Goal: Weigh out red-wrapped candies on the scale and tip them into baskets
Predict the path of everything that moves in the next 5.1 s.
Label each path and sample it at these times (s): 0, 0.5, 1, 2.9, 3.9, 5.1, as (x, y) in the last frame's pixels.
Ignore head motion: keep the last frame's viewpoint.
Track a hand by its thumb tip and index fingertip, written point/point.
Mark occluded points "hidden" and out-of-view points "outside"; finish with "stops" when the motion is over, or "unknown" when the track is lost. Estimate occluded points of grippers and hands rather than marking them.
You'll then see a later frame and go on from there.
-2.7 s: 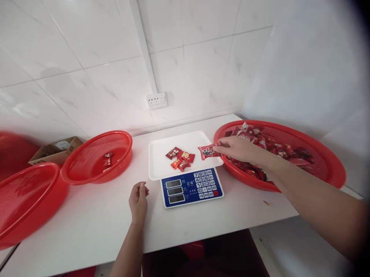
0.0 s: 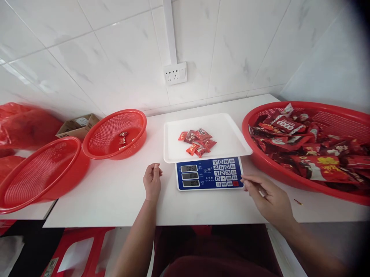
left hand: (157, 165)/(160, 166) (156, 165)/(159, 167) (184, 143)/(183, 136) (183, 172)/(190, 161) (196, 152)/(191, 150) (199, 146)/(211, 136)
right hand: (245, 180)/(239, 176) (225, 207)/(216, 201) (222, 205)/(214, 201) (221, 203)/(214, 199) stops

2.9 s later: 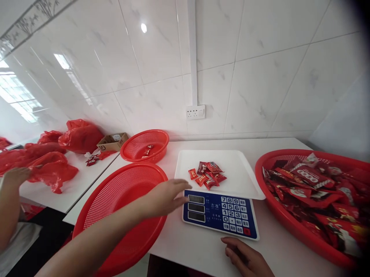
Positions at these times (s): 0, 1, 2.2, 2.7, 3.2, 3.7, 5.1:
red candy packet with black and white lettering: (213, 167) (213, 167) (217, 171) (188, 158) (128, 239) stops
small orange-red candy: (201, 180) (203, 178) hidden (135, 221) hidden hidden hidden
red candy packet with cream picture: (218, 177) (218, 177) (218, 177) (218, 177) (218, 177) (218, 177) (196, 171)
small red candy: (209, 183) (209, 183) (209, 183) (209, 183) (209, 183) (209, 183) (191, 168)
left hand: (188, 198)/(196, 190) (206, 183)/(201, 180) (209, 177)/(223, 170) (189, 162)/(190, 158) (186, 175)/(199, 173) (176, 166)/(182, 166) (157, 272)/(174, 239)
right hand: (226, 248)/(220, 242) (226, 247)/(220, 241) (227, 247)/(221, 242) (227, 247)/(220, 242) (225, 246)/(220, 242) (226, 248)/(220, 244) (190, 172)/(188, 165)

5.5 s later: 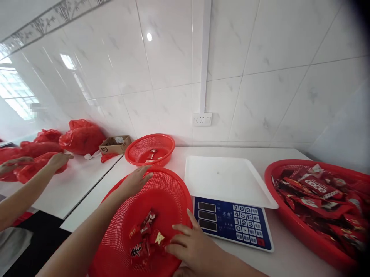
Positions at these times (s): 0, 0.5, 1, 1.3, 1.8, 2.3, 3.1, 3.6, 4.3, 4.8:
large red plastic basket: (143, 225) (144, 218) (133, 189) (126, 171) stops
red and yellow snack packet: outside outside outside outside outside outside (254, 208) (237, 200) (205, 177) (205, 177)
left hand: (152, 174)/(153, 167) (129, 170)/(124, 174) unknown
right hand: outside/(164, 251) (169, 257)/(172, 250) (158, 199)/(156, 190) (182, 206)/(177, 195) (348, 238)/(330, 207) (355, 211)/(345, 193) (271, 202)/(268, 211) (258, 195)/(248, 195) outside/(336, 236) outside/(350, 242)

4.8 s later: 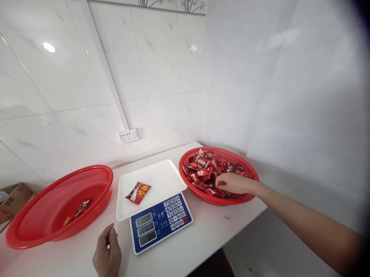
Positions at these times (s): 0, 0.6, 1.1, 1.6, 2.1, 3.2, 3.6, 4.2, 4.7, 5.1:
small red candy with pale label: hidden hidden hidden hidden hidden (210, 152) (162, 174) (154, 194) stops
small red candy with yellow lettering: hidden hidden hidden hidden hidden (212, 151) (168, 171) (163, 189) stops
dark red candy wrapper: hidden hidden hidden hidden hidden (209, 149) (166, 167) (157, 169) stops
left hand: (113, 230)/(111, 225) (111, 230)/(110, 225) (111, 228)/(109, 226) (112, 225)/(111, 225) (113, 225)/(113, 225) (124, 218)/(124, 217) (112, 221)/(113, 217) (98, 225)/(104, 223) (102, 224)/(108, 222) (103, 223)/(109, 222)
right hand: (222, 187)/(216, 190) (217, 190)/(216, 186) (226, 201)/(214, 192) (221, 200)/(216, 199) (220, 190)/(216, 191) (205, 157)/(207, 155) (164, 176)/(164, 176) (150, 172)/(154, 176) (146, 176)/(149, 170) (148, 175)/(148, 170)

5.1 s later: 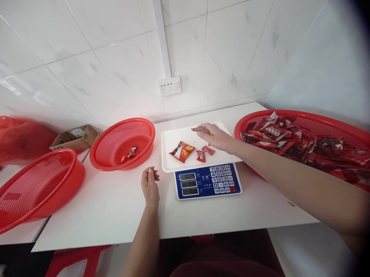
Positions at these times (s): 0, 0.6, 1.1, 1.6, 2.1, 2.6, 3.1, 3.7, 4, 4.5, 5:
dark red candy wrapper: (200, 129) (195, 144) stops
right hand: (196, 134)/(194, 129) (199, 135)/(195, 127) (306, 136)/(291, 124) (314, 149)/(320, 152) (331, 145)/(354, 154) (287, 152)/(270, 141) (298, 133)/(296, 140) (302, 127)/(295, 128) (302, 142)/(289, 140) (276, 158)/(263, 149) (307, 155)/(311, 157)

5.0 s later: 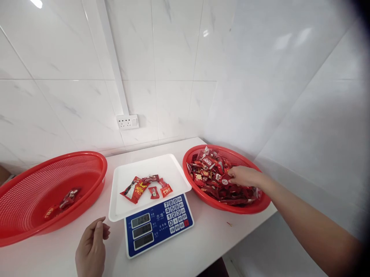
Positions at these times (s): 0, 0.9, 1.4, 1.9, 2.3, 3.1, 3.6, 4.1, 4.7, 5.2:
red candy packet: hidden hidden (224, 187) (211, 169) (154, 188) stops
bunch of red candies with white labels: hidden hidden hidden (210, 156) (156, 164) (184, 218) (164, 250) (187, 260) (192, 247) (192, 246)
left hand: (102, 222)/(105, 221) (106, 221)/(108, 222) (105, 222)/(108, 221) (106, 221)/(109, 220) (102, 223)/(107, 220) (107, 229)/(112, 224) (157, 251)/(159, 247) (145, 183)/(145, 178) (173, 248)/(171, 240) (200, 253)/(196, 248)
right hand: (228, 180)/(231, 182) (220, 178)/(210, 173) (216, 175)/(211, 176) (203, 160)/(200, 159) (155, 167)/(153, 166) (176, 224)/(184, 229) (163, 262)/(163, 263) (182, 271)/(175, 268) (193, 251)/(179, 241) (193, 251)/(178, 229)

